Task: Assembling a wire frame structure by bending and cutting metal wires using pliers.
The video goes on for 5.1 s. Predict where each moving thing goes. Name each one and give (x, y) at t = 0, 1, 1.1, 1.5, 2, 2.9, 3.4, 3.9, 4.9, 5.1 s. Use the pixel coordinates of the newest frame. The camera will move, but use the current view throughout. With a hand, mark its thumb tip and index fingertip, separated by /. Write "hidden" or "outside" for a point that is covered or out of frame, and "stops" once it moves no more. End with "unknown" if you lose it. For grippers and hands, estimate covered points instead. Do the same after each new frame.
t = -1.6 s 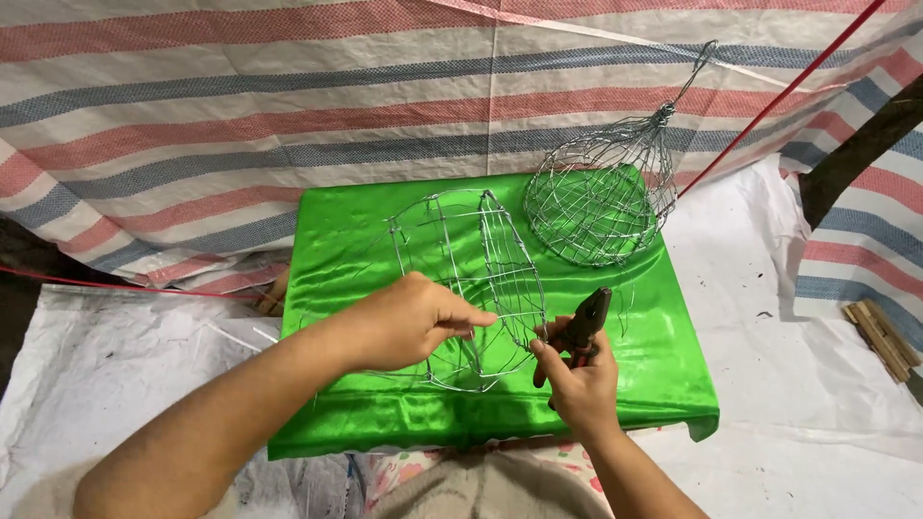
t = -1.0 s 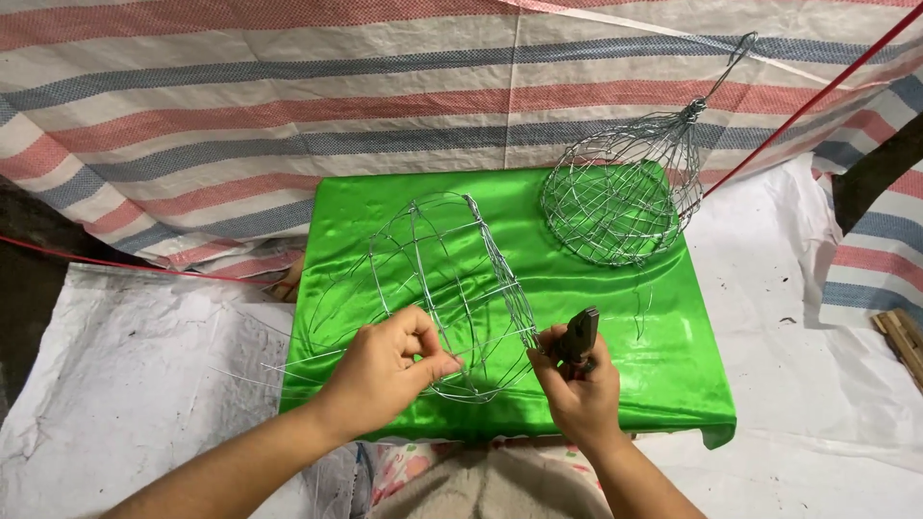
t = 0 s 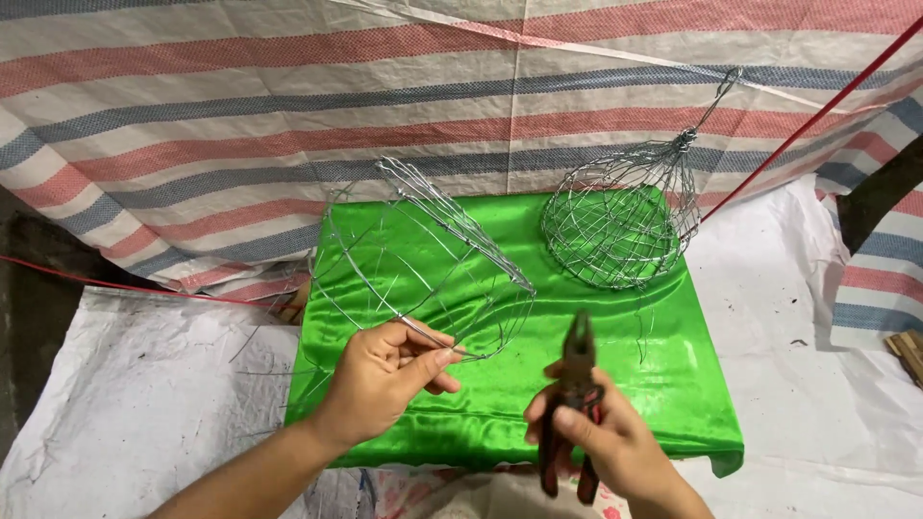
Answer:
unfinished cylindrical wire frame: (418, 264) (424, 268) (427, 267) (440, 266) (438, 267) (444, 263) (440, 264) (435, 259) (462, 321) (466, 325)
pliers with red and black handles: (574, 392) (518, 391) (519, 391) (526, 390) (526, 389) (531, 386) (540, 386) (563, 389) (599, 388) (593, 392)
left hand: (450, 359)/(452, 351) (475, 386)/(479, 376) (477, 383)/(481, 374) (490, 382)/(493, 373) (492, 387)/(498, 376) (494, 389)/(501, 379) (495, 392)/(507, 379) (472, 372)/(481, 363) (444, 381)/(446, 378) (447, 385)/(448, 381)
right hand: (559, 411)/(554, 371) (503, 406)/(492, 376) (505, 405)/(495, 374) (511, 402)/(500, 374) (513, 400)/(501, 374) (521, 405)/(508, 374) (534, 401)/(515, 383) (555, 414)/(539, 382) (608, 413)/(595, 382) (601, 415)/(594, 389)

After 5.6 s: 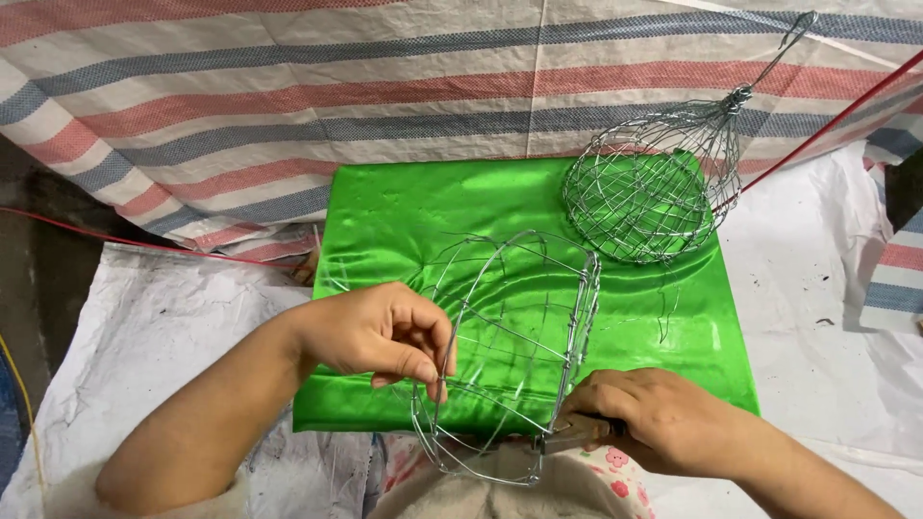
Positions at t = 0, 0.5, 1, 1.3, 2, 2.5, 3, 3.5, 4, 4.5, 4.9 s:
unfinished cylindrical wire frame: (502, 358) (457, 279) (463, 244) (472, 252) (465, 264) (461, 270) (430, 269) (450, 245) (442, 256) (450, 263) (448, 267)
pliers with red and black handles: (594, 431) (638, 371) (566, 399) (568, 387) (571, 389) (579, 388) (606, 398) (583, 398) (559, 385) stops
left hand: (435, 376)/(444, 373) (427, 358)/(428, 352) (484, 367)/(489, 359) (507, 379)/(514, 367) (531, 388)/(535, 372) (537, 399)/(551, 378) (485, 400)/(505, 395) (513, 372)/(520, 358) (514, 382)/(519, 363) (527, 388)/(535, 368) (525, 390)/(531, 374)
right hand: (585, 433)/(568, 408) (631, 399)/(617, 377) (561, 430)/(539, 384) (559, 408)/(543, 364) (565, 401)/(547, 364) (572, 397)/(557, 373) (603, 417)/(583, 403) (577, 417)/(555, 372) (553, 401)/(533, 368) (552, 398)/(537, 370) (549, 399)/(535, 362)

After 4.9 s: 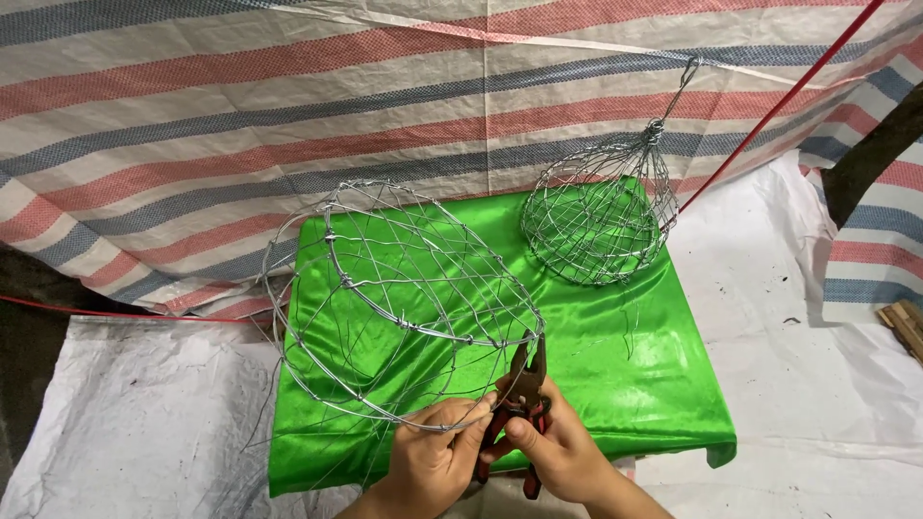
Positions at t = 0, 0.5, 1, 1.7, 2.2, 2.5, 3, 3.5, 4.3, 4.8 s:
unfinished cylindrical wire frame: (402, 306) (406, 308) (410, 301) (409, 312) (388, 321) (375, 319) (394, 302) (394, 393) (393, 403) (390, 406)
pliers with red and black handles: (519, 407) (524, 410) (530, 413) (534, 402) (547, 397) (575, 426) (576, 454) (581, 412) (539, 432) (531, 441)
left hand: (487, 419)/(490, 402) (493, 422)/(493, 407) (493, 417)/(493, 398) (507, 422)/(507, 399) (497, 427)/(495, 411) (457, 440)/(460, 428) (349, 386)/(355, 381) (395, 351)/(408, 349) (422, 382)/(354, 401) (414, 394)/(345, 401)
right hand: (513, 424)/(500, 389) (523, 435)/(502, 398) (532, 438)/(506, 395) (527, 420)/(512, 390) (541, 418)/(532, 404) (567, 451)/(572, 443) (583, 484)/(530, 457) (574, 436)/(547, 403) (541, 467)/(523, 427) (517, 474)/(511, 443)

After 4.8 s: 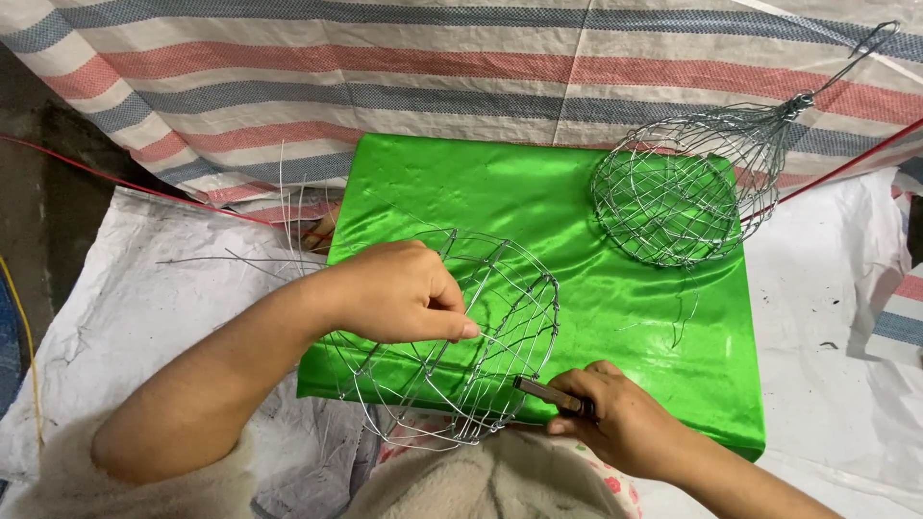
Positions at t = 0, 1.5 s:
pliers with red and black handles: (568, 402) (594, 424)
left hand: (473, 332)/(408, 324) (487, 324)/(436, 336)
right hand: (548, 430)/(546, 400) (588, 454)/(575, 419)

